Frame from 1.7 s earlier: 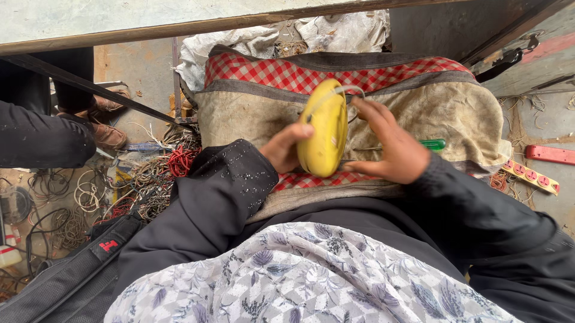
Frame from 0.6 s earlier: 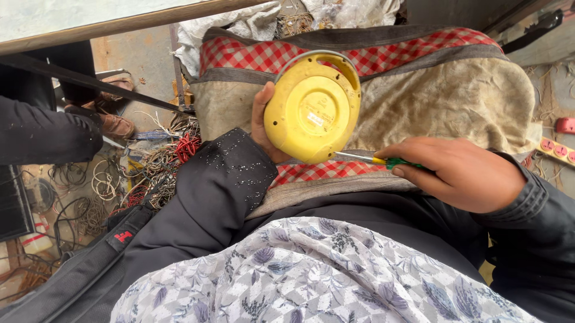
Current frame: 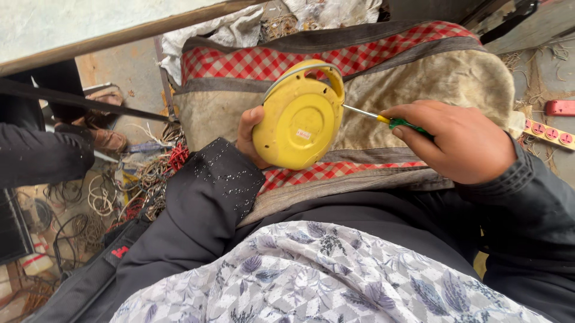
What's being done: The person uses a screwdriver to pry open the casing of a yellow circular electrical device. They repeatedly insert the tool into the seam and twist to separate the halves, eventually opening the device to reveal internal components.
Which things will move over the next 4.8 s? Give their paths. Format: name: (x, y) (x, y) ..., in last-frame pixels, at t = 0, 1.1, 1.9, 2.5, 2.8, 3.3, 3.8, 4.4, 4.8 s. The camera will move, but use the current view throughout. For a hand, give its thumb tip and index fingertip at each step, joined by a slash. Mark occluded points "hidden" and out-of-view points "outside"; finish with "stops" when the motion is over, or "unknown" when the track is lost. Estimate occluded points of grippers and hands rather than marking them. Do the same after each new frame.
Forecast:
yellow round extension cord reel: (299, 117) (297, 129) (294, 122) (286, 124) (281, 121) (286, 123) (289, 126) stops
green-handled screwdriver: (385, 119) (373, 122) (363, 112) (355, 113) stops
left hand: (255, 106)/(306, 96) (266, 133)/(297, 128) (268, 124)/(300, 118) (263, 128)/(289, 124) (256, 122)/(285, 115) (265, 124)/(291, 121) (270, 126)/(297, 122) (271, 127)/(296, 119) (271, 129)/(295, 115)
right hand: (399, 136)/(387, 116) (378, 131)/(372, 119) (364, 118)/(377, 112) (359, 124)/(370, 122) (355, 121)/(370, 113) (355, 122)/(370, 116) (354, 127)/(370, 124) (357, 122)/(362, 109) (358, 123)/(363, 112)

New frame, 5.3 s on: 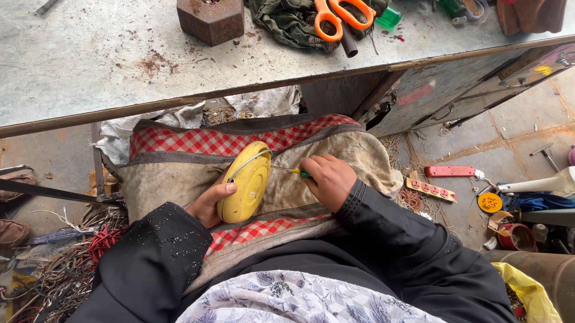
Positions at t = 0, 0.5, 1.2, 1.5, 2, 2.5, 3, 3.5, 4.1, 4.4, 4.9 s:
yellow round extension cord reel: (245, 183) (246, 180) (245, 174) (260, 181) (250, 186) (247, 180) (252, 183) (255, 190) (252, 192) stops
green-handled screwdriver: (297, 171) (298, 170) (312, 166) (318, 162) (317, 168) (293, 195) (303, 180) (308, 188) (298, 180) (303, 185) (300, 187)
left hand: (233, 187)/(253, 167) (233, 184)/(253, 165) (224, 176)/(250, 170) (253, 217)/(259, 157) (237, 203)/(259, 157) (209, 180)/(245, 172) (230, 191)/(259, 166) (253, 203)/(265, 157) (251, 201)/(261, 157) (250, 195)/(262, 157) (253, 195)/(266, 161)
right hand: (303, 180)/(305, 169) (305, 180)/(305, 169) (317, 176)/(316, 166) (322, 173)/(323, 162) (322, 178)/(322, 166) (306, 206)/(294, 191) (310, 193)/(305, 178) (316, 197)/(309, 184) (310, 189)/(301, 176) (310, 192)/(305, 179) (308, 198)/(297, 182)

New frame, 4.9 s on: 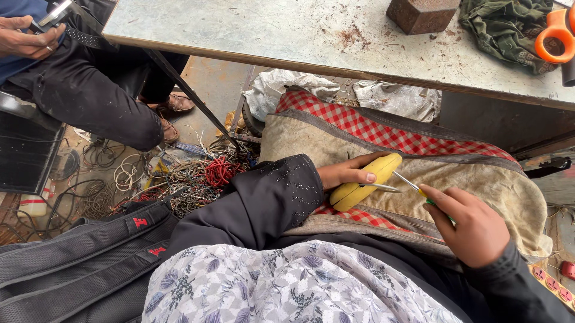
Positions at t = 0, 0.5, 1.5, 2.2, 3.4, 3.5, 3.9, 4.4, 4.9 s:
right hand: (428, 208)/(422, 187) (427, 204)/(442, 200) (432, 196)/(442, 191) (435, 201)/(443, 195) (427, 199)/(437, 189) (424, 201)/(440, 193) (428, 201)/(435, 190) (431, 200)/(433, 184) (437, 195)/(438, 188)

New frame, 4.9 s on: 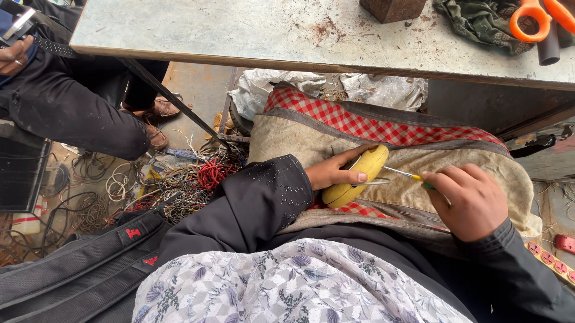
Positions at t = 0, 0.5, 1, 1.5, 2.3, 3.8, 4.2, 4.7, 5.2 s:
yellow round extension cord reel: (357, 176) (360, 179) (360, 179) (361, 180) (370, 166) (348, 137) (368, 166) (378, 181) (379, 182)
green-handled screwdriver: (418, 178) (425, 183) (424, 178) (426, 187) (444, 208) stops
left hand: (361, 179)/(374, 146) (366, 183)/(380, 149) (367, 184)/(380, 150) (369, 186)/(382, 151) (371, 184)/(376, 130) (353, 143)/(336, 103) (369, 189)/(363, 131) (375, 211)/(375, 141) (374, 210)/(375, 143)
right hand: (426, 185)/(426, 178) (428, 193)/(434, 185) (438, 186)/(432, 178) (431, 194)/(441, 187) (413, 209)/(427, 166) (372, 219)/(359, 215) (369, 223)/(392, 152) (368, 229)/(398, 151) (375, 230)/(398, 150)

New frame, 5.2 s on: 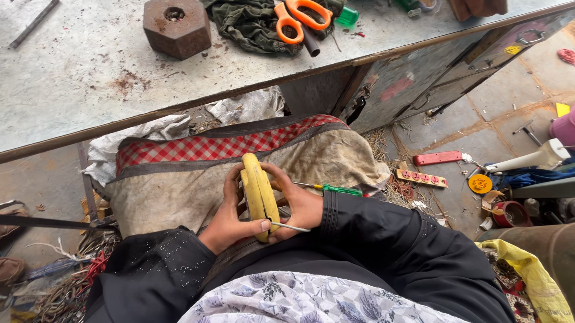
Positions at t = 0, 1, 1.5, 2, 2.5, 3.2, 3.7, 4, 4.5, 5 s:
yellow round extension cord reel: (259, 197) (223, 176) (224, 179) (245, 191) (245, 187) (244, 172) (238, 169) (236, 168) (230, 164) (232, 163)
green-handled screwdriver: (324, 188) (324, 188) (315, 193) (295, 177) (295, 178) (274, 172) (263, 184) (261, 189) (266, 185) (260, 184)
left hand: (264, 225)/(242, 163) (200, 173)/(224, 157) (195, 172)/(222, 160) (244, 196)/(240, 173) (247, 202)/(234, 169) (247, 189)/(237, 165) (242, 186)/(228, 157) (240, 184)/(224, 155) (238, 184)/(216, 150) (240, 183)/(218, 149)
right hand: (274, 241)/(261, 162) (275, 229)/(253, 218) (324, 195)/(323, 190) (313, 192)/(309, 170) (321, 177)/(322, 167) (296, 186)/(292, 178) (289, 191)/(280, 187) (286, 194)/(278, 191) (291, 185)/(283, 191) (283, 193)/(270, 175)

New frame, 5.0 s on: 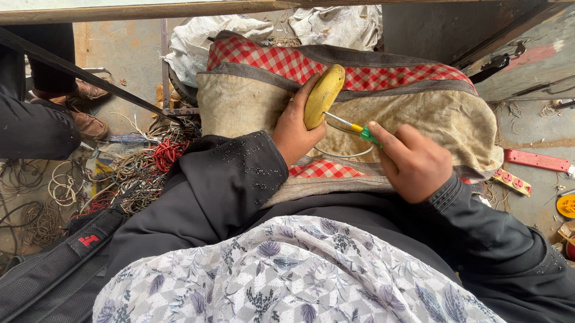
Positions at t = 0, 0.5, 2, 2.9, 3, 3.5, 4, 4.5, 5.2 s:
yellow round extension cord reel: (324, 97) (336, 99) (342, 101) (327, 106) (328, 105) (346, 114) (318, 93) (330, 114) (331, 111)
green-handled screwdriver: (358, 129) (366, 137) (374, 141) (365, 143) (364, 141) (410, 125) (413, 120) stops
left hand: (325, 122)/(316, 75) (332, 129)/(323, 78) (339, 131)/(334, 78) (327, 130)/(320, 83) (327, 129)/(319, 83) (327, 140)/(343, 101) (314, 114)/(302, 69) (316, 131)/(314, 91) (324, 132)/(319, 90)
right hand: (378, 148)/(372, 123) (376, 151)/(383, 130) (382, 148)/(393, 139) (367, 156)/(370, 139) (372, 158)/(368, 136) (415, 136)/(414, 124) (407, 135)/(412, 119) (404, 137)/(404, 117) (397, 134)/(400, 113)

